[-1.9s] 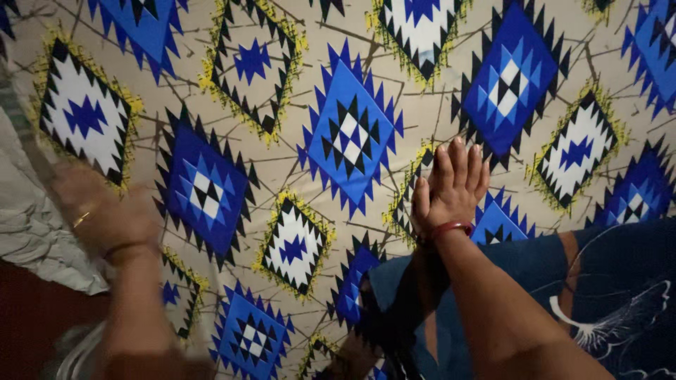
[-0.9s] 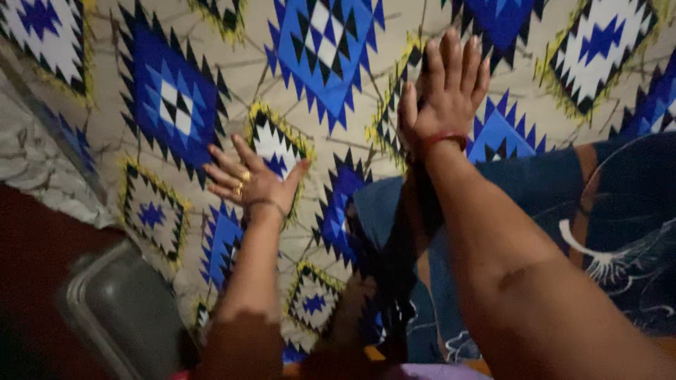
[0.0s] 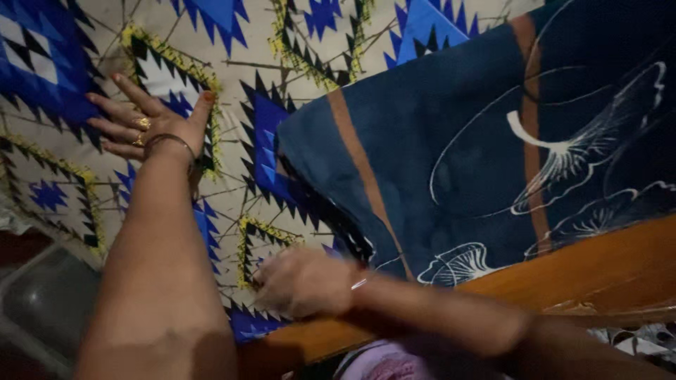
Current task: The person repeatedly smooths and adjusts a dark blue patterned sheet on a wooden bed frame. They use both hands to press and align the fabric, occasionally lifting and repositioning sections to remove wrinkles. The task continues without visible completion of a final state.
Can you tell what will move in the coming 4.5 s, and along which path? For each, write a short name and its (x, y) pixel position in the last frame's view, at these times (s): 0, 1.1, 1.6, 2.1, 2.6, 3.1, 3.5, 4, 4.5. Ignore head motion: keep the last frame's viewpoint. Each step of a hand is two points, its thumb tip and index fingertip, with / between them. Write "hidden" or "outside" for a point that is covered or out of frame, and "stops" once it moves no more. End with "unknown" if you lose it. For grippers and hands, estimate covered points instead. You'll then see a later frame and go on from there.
folded dark blue leaf-print blanket: (528, 148) (528, 148) (505, 161) (495, 155) (585, 170) outside stops
left hand: (210, 93)/(111, 73) (372, 215)/(343, 186) (289, 173)/(266, 173) (305, 137)/(271, 139) (288, 155)/(251, 139) (441, 147)/(420, 71) (482, 157)/(427, 70) (487, 156)/(426, 73) (556, 102)/(448, 87)
right hand: (314, 286)/(304, 275) (431, 148)/(458, 107) (424, 144)/(451, 102) (365, 294)/(370, 254) (380, 319)/(369, 291) (479, 227)/(472, 215) (602, 143)/(635, 88) (614, 135)/(638, 81) (610, 143)/(630, 87)

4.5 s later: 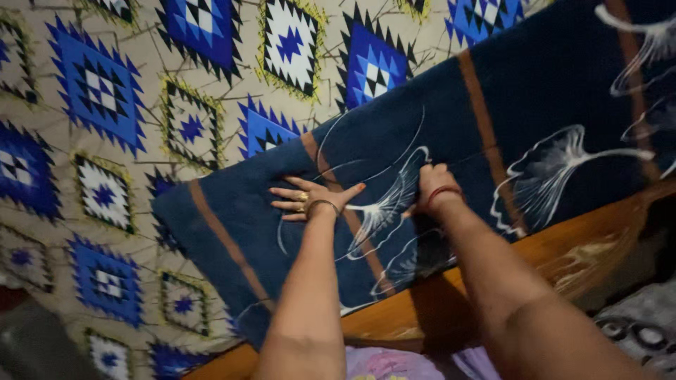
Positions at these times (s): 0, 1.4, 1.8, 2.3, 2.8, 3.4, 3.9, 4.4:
left hand: (362, 189)/(283, 178) (365, 188)/(286, 182) (366, 191)/(286, 186) (366, 193)/(286, 187) (365, 192)/(287, 187) (386, 173)/(327, 156) (407, 38)/(362, 23) (401, 42)/(360, 24)
right hand: (407, 219)/(429, 173) (458, 233)/(446, 202) (522, 201)/(533, 171) (466, 114)/(470, 77) (482, 89)/(490, 50) (484, 90)/(493, 50) (484, 91)/(491, 52) (475, 100)/(478, 59)

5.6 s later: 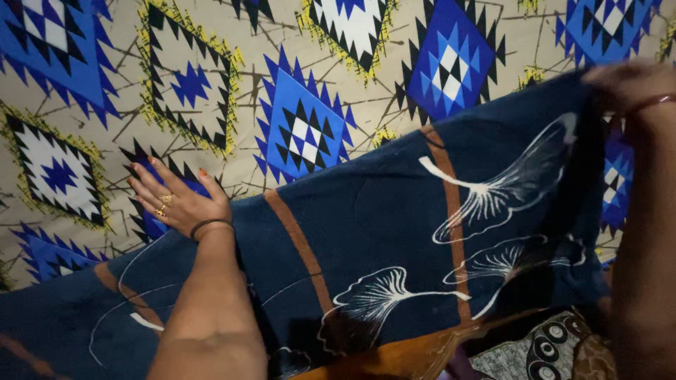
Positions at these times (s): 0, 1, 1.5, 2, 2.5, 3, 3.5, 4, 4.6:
folded dark blue leaf-print blanket: (285, 280) (289, 275) (267, 283) stops
left hand: (201, 172)/(148, 158) (206, 168)/(153, 155) (202, 174)/(149, 160) (201, 175)/(147, 160) (199, 175)/(145, 160) (197, 175)/(144, 161) (177, 145)/(118, 162) (400, 127)/(295, 77) (396, 121)/(288, 75)
right hand: (600, 73)/(612, 71) (591, 208)/(633, 211) (386, 217)/(377, 183) (299, 160)/(302, 125) outside (447, 120)/(472, 84) (443, 124)/(470, 85) (447, 119)/(472, 79) (423, 130)/(430, 83)

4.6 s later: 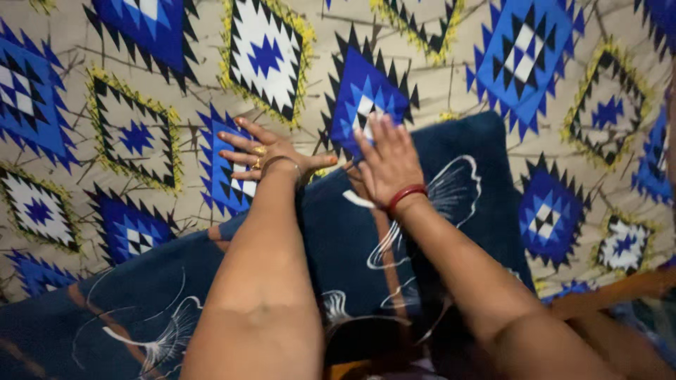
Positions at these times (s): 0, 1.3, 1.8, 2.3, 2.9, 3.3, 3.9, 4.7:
left hand: (333, 157)/(232, 119) (332, 159)/(229, 118) (335, 155)/(232, 115) (336, 155)/(234, 116) (336, 157)/(240, 119) (342, 160)/(258, 126) (402, 265)/(324, 216) (400, 265)/(323, 213)
right hand: (360, 164)/(362, 124) outside (298, 96)/(263, 33) outside (551, 161)/(586, 127) (557, 160)/(586, 127) (527, 206)/(526, 181) (602, 304)/(593, 286)

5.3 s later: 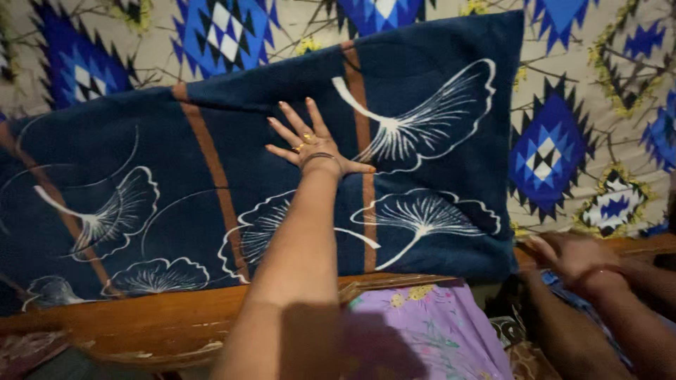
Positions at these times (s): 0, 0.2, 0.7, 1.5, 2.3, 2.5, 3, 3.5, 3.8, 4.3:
beige diamond-pattern bedsheet: (254, 32) (239, 35) (236, 37) (277, 10) outside stops
left hand: (373, 174)/(300, 100) (371, 172)/(301, 98) (372, 172)/(301, 100) (373, 170)/(302, 98) (371, 174)/(300, 102) (371, 177)/(301, 105) (271, 275)/(240, 224) (211, 354)/(174, 328) (170, 352)/(160, 335) (154, 355)/(154, 342)
right hand: (529, 250)/(532, 239) (529, 250)/(533, 238) (594, 204)/(600, 219) (649, 191)/(661, 217) (464, 161)/(475, 121) (454, 152)/(464, 117) (463, 202)/(451, 163) (405, 291)/(396, 244) (377, 262)/(373, 227) (299, 301)/(266, 285)

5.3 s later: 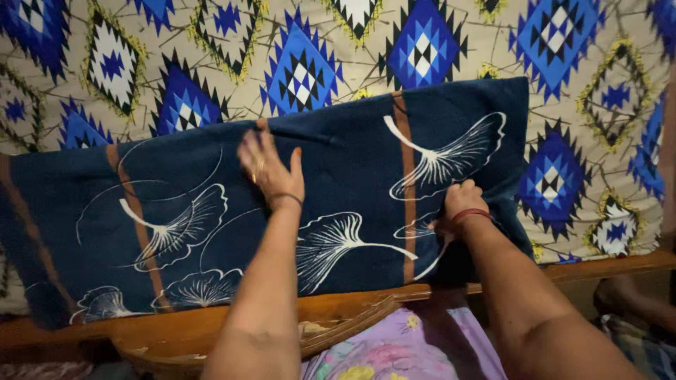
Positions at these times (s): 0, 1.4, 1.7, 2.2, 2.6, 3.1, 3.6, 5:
beige diamond-pattern bedsheet: (296, 58) (296, 58) (296, 58) (296, 58) (296, 58) (296, 58) outside (461, 46)
left hand: (303, 152)/(262, 133) (436, 68)/(348, 46) (438, 68)/(350, 38) (427, 72)/(343, 39) (423, 76)/(343, 40) (425, 74)/(344, 39) (428, 71)/(344, 37) (422, 73)/(338, 41)
right hand: (430, 230)/(456, 193) (439, 214)/(457, 188) (467, 201)/(472, 192) (644, 45)/(673, 30) outside (592, 50)/(616, 4) outside (603, 195)/(643, 184)

